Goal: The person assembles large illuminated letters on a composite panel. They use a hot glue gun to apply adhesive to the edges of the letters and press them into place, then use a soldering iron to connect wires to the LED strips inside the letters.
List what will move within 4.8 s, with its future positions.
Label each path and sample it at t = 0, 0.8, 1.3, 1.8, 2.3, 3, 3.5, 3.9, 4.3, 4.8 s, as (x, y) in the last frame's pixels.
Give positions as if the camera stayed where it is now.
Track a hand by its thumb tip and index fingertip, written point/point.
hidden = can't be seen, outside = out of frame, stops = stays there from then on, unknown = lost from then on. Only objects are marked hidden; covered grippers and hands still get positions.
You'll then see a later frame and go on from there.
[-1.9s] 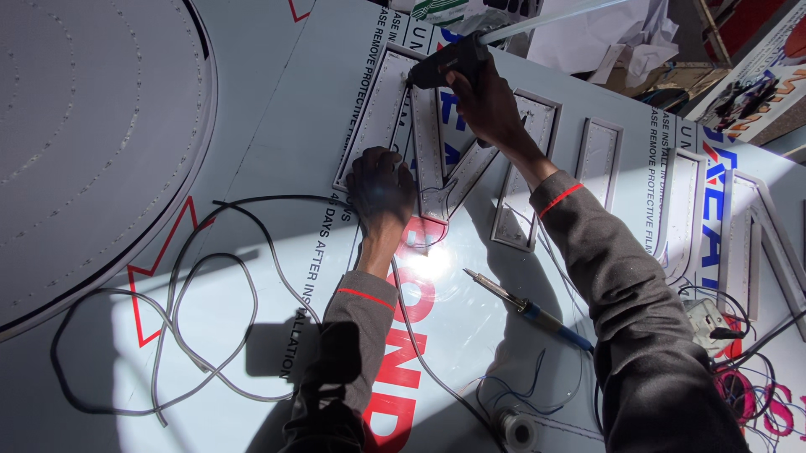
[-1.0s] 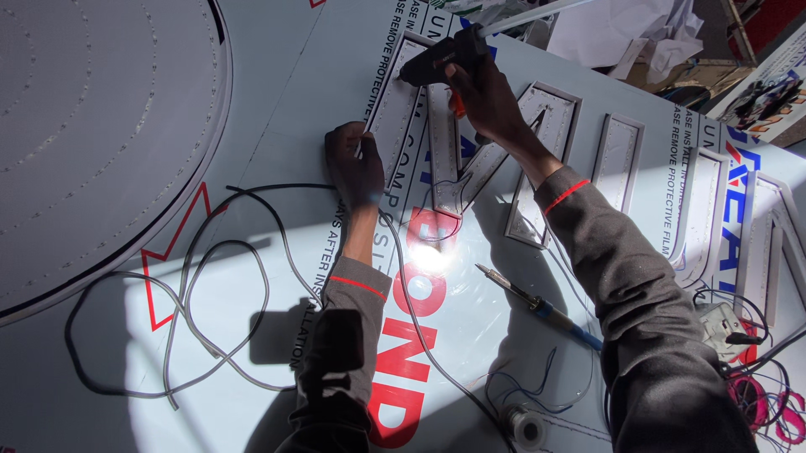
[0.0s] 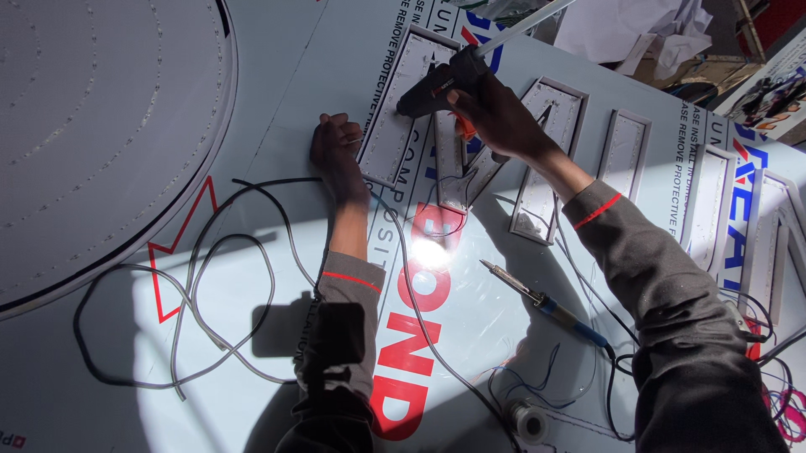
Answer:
black hot glue gun: (445, 83) (446, 101) (415, 133) (405, 140) (428, 138) (413, 137) (443, 76) (444, 72) (433, 70) (464, 60)
left hand: (323, 122)/(348, 119) (321, 117)/(349, 114) (304, 112)/(344, 111) (308, 110)/(346, 112) (317, 111)/(350, 113) (324, 110)/(353, 113) (327, 110)/(353, 112) (330, 111)/(355, 111) stops
right hand: (453, 98)/(452, 85) (453, 125)/(452, 118) (425, 154)/(433, 151) (416, 155)/(426, 162) (442, 159)/(447, 147) (422, 162)/(429, 130) (445, 104)/(469, 74) (442, 98)/(464, 66) (430, 95)/(444, 74) (467, 88)/(469, 80)

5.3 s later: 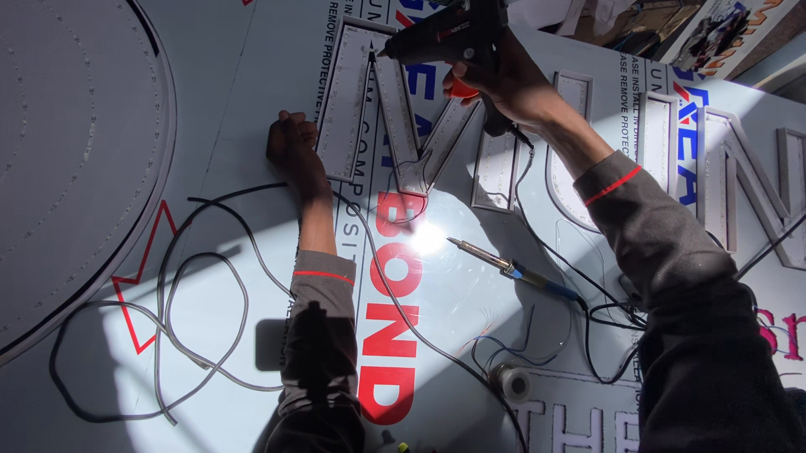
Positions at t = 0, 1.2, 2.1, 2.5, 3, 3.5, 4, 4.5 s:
black hot glue gun: (451, 33) (489, 130) (487, 131) (486, 136) (492, 139) (489, 138) (494, 140) (473, 155)
left hand: (278, 114)/(303, 117) (425, 169)/(424, 166) (423, 168)/(428, 166) (423, 169)/(426, 167) (423, 168)/(426, 167) (423, 168)/(426, 166) (424, 175)/(425, 169) (405, 183)/(416, 176)
right hand: (458, 76)/(460, 41) (497, 154)/(499, 146) (493, 160)/(502, 160) (494, 167)/(502, 166) (499, 167)/(508, 170) (502, 166)/(513, 160) (505, 171)/(513, 158) (481, 174)/(491, 167)

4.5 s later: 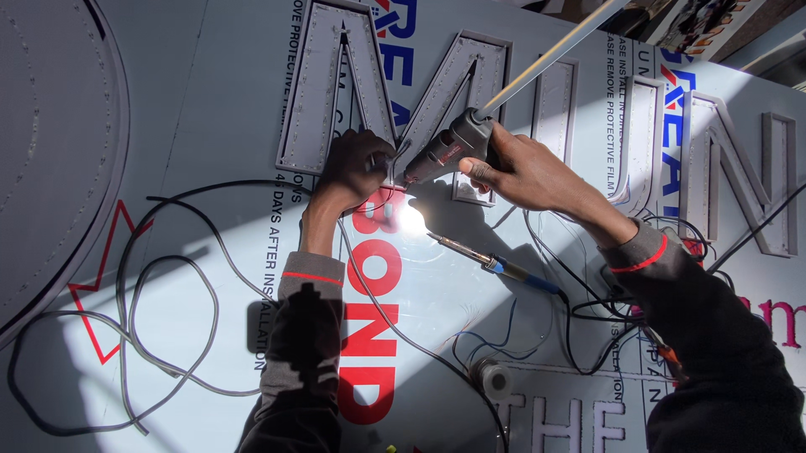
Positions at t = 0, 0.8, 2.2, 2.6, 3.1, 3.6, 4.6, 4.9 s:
black hot glue gun: (453, 146) (447, 146) (557, 162) (599, 184) (416, 66) (410, 61) outside outside
left hand: (385, 173)/(396, 165) (381, 164)/(390, 152) (338, 108)/(350, 115) (348, 112)/(354, 118) (352, 118)/(355, 121) (355, 119)/(359, 119) (359, 113)/(364, 115) (487, 183)/(479, 198)
right hand: (461, 167)/(472, 158) (460, 171)/(473, 154) (559, 203)/(559, 171) (587, 215)/(584, 183) (411, 93)/(430, 64) (405, 91)/(425, 55) outside outside

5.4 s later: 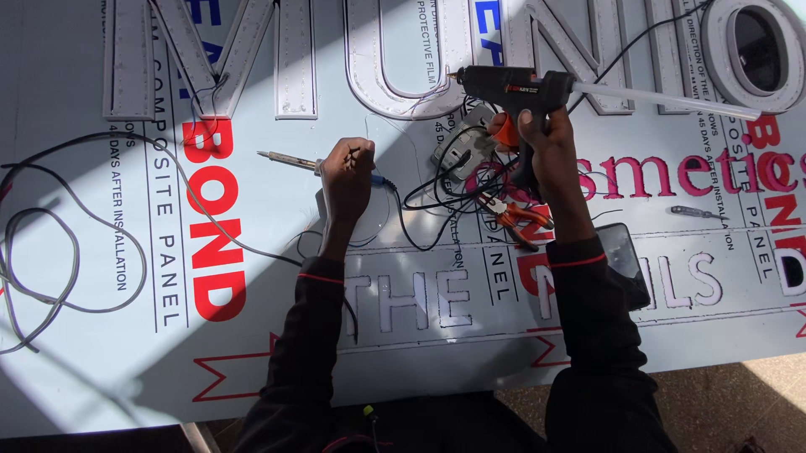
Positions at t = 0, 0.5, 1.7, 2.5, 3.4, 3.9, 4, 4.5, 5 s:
black hot glue gun: (518, 89) (505, 64) (492, 69) (489, 70) (495, 57) (500, 27) (511, 9) outside outside
left hand: (372, 154)/(376, 163) (428, 174)/(426, 169) (450, 133)/(439, 117) (451, 132)/(441, 118) (446, 130)/(438, 116) (444, 137)/(435, 122) (445, 136)/(439, 124) (445, 135)/(439, 122) (456, 115)/(451, 101)
right hand: (523, 121)/(523, 108) (503, 77)/(508, 58) (487, 83)/(498, 68) (485, 90)/(499, 75) (494, 84)/(507, 86) (501, 50)/(509, 28) (508, 27)/(523, 1) outside (483, 3)/outside

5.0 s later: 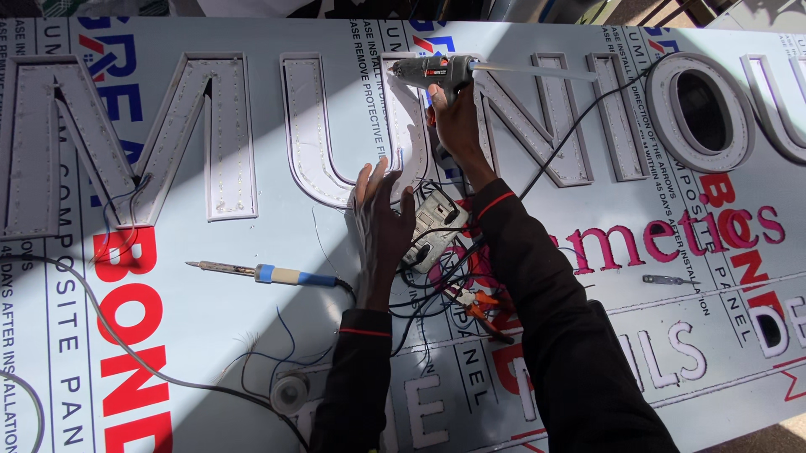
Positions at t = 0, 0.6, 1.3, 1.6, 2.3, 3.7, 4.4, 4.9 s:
black hot glue gun: (435, 72) (444, 69) (435, 75) (456, 63) (444, 62) (446, 100) (450, 113) (449, 145)
left hand: (409, 196)/(403, 182) (418, 120)/(407, 93) (420, 120)/(410, 93) (420, 122)/(410, 94) (419, 122)/(409, 93) (398, 217)/(393, 200) (401, 232)/(396, 221) (411, 235)/(417, 216)
right hand: (428, 83)/(444, 60) (433, 80)/(447, 80) (427, 86)/(444, 82) (449, 74)/(459, 72) (437, 74)/(455, 66) (440, 125)/(460, 93) (453, 140)/(462, 110) (452, 174)/(462, 156)

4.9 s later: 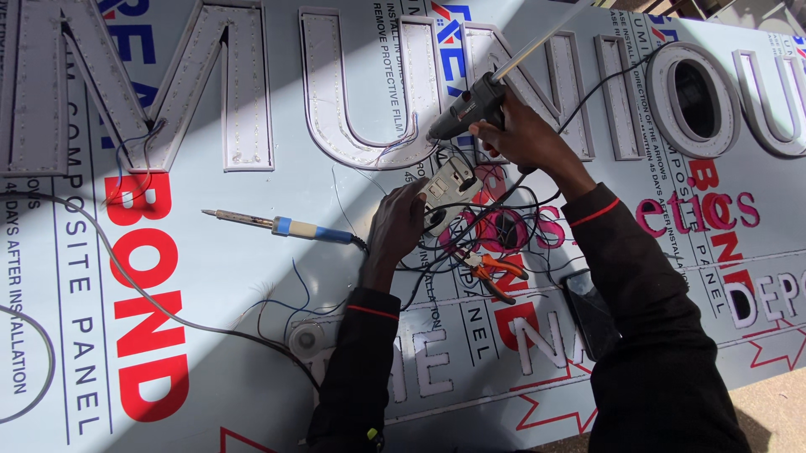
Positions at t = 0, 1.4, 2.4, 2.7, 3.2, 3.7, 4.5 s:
black hot glue gun: (470, 108) (462, 122) (432, 130) (442, 134) (466, 120) (485, 105) (389, 121)
thin blue and white lead wires: (401, 141) (401, 141) (382, 143) (394, 137) (396, 134) (412, 144) (419, 179)
left hand: (425, 198)/(430, 180) (420, 198)/(423, 187) (376, 170)/(375, 155) (364, 147)/(369, 158) (377, 144)/(377, 153) (408, 184)/(416, 178) (412, 189)/(416, 173)
right hand: (472, 136)/(481, 120) (469, 150)/(470, 115) (440, 161)/(443, 126) (449, 160)/(452, 126) (471, 148)/(476, 109) (489, 134)/(492, 108) (399, 149)/(411, 116)

